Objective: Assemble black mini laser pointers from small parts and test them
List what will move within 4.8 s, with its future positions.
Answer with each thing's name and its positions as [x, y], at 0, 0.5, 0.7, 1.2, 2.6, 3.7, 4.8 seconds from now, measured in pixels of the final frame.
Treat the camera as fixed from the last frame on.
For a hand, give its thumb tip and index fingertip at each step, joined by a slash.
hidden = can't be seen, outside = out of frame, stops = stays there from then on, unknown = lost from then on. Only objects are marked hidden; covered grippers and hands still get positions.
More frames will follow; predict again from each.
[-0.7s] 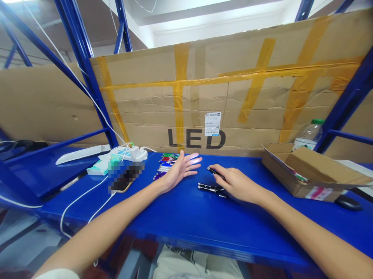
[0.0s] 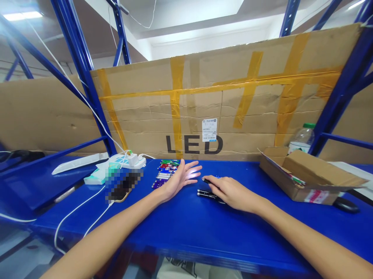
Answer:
black mini laser pointer: [209, 181] [209, 179] [211, 178] [212, 177] [207, 207] stops
black mini laser pointer: [207, 192] [207, 192] [207, 192] [207, 192] [203, 191] [211, 175] [216, 178]
left hand: [183, 157]/[200, 161] [182, 157]/[200, 161] [182, 157]/[200, 161] [181, 156]/[200, 160] [194, 165]/[197, 169] [187, 158]/[194, 163] [179, 154]/[193, 157]
right hand: [209, 185]/[203, 183] [209, 183]/[202, 179] [211, 180]/[204, 176] [211, 180]/[205, 176] [206, 195]/[208, 196] [209, 178]/[210, 175] [213, 179]/[213, 184]

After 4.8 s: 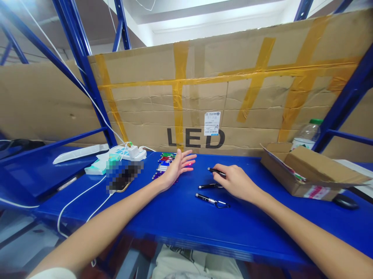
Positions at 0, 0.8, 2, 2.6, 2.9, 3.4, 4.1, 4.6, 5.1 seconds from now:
black mini laser pointer: [216, 171] [213, 175] [209, 174] [208, 177] [215, 169] [211, 175] [213, 174] [211, 194] [211, 194]
black mini laser pointer: [208, 187] [208, 187] [208, 187] [208, 187] [208, 187] [208, 187] [208, 187] [208, 187] [208, 176]
right hand: [214, 173]/[213, 177] [212, 176]/[212, 180] [208, 176]/[205, 178] [207, 178]/[204, 180] [212, 170]/[208, 169] [209, 177]/[205, 177] [210, 176]/[209, 174] [208, 184]/[208, 187] [209, 177]/[210, 178]

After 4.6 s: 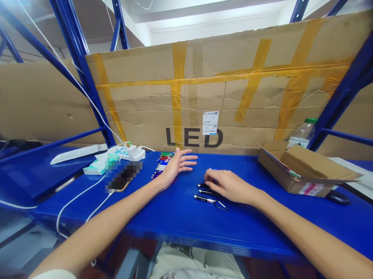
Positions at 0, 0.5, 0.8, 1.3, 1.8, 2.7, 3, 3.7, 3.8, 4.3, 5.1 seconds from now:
black mini laser pointer: [204, 185] [207, 174] [212, 167] [209, 159] [213, 170] [210, 172] [212, 171] [211, 171] [208, 177] [209, 171] [210, 170]
right hand: [206, 182]/[207, 185] [208, 176]/[208, 176] [211, 170]/[207, 169] [208, 163]/[206, 166] [208, 169]/[206, 174] [205, 174]/[204, 178] [207, 172]/[206, 177] [206, 173]/[205, 178] [204, 177]/[204, 182] [207, 173]/[202, 174] [208, 172]/[203, 172]

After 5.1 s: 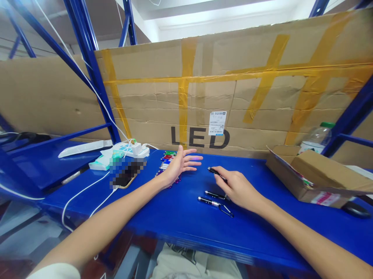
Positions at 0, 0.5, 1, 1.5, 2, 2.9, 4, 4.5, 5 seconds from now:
black mini laser pointer: [209, 201] [209, 201] [209, 201] [209, 201] [209, 201] [204, 197] [158, 199] [160, 183] [158, 183]
black mini laser pointer: [214, 195] [214, 195] [214, 195] [214, 195] [214, 195] [208, 194] [161, 197] [162, 182] [160, 182]
black mini laser pointer: [216, 173] [218, 169] [214, 178] [215, 175] [212, 183] [211, 192] [163, 195] [164, 180] [162, 180]
blue mini laser pointer: [222, 172] [222, 172] [222, 172] [222, 172] [222, 172] [222, 172] [221, 173] [222, 172] [209, 175]
left hand: [183, 143]/[198, 151] [182, 143]/[198, 151] [182, 143]/[198, 151] [183, 144]/[199, 152] [201, 160]/[206, 168] [205, 172]/[206, 177] [164, 202]/[168, 196] [163, 183]/[166, 179] [210, 185]/[206, 177]
right hand: [214, 174]/[208, 174] [216, 172]/[209, 168] [212, 180]/[206, 178] [213, 176]/[207, 173] [212, 185]/[213, 188] [207, 203]/[211, 194] [218, 171]/[220, 175] [225, 172]/[222, 167] [212, 177]/[213, 180]

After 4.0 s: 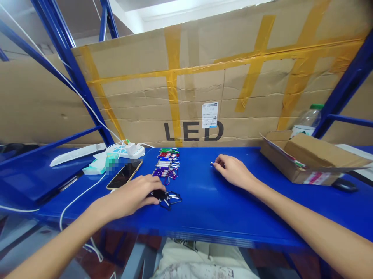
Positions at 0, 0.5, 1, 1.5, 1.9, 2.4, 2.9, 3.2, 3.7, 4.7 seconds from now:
black mini laser pointer: [156, 197] [158, 181] [155, 181] [153, 182] stops
black mini laser pointer: [159, 195] [159, 179] [158, 179] [156, 180] stops
black mini laser pointer: [160, 192] [161, 178] [159, 178] [157, 178] stops
blue mini laser pointer: [217, 164] [219, 163] [204, 168] [200, 164] [202, 166] [198, 164] [198, 166] [199, 169] stops
left hand: [162, 199]/[166, 192] [160, 181]/[164, 176] [207, 178]/[202, 170] [198, 166]/[197, 164] [204, 169]/[202, 167] [203, 165]/[201, 170] [200, 168]/[199, 166] [201, 171]/[201, 168] [202, 171]/[204, 167] [203, 171]/[205, 169]
right hand: [215, 163]/[216, 166] [221, 163]/[218, 159] [209, 169]/[210, 172] [210, 163]/[208, 166] [212, 161]/[205, 160] [215, 170]/[202, 164] [211, 170]/[209, 175] [210, 170]/[208, 171] [211, 165]/[208, 167] [209, 165]/[214, 174]

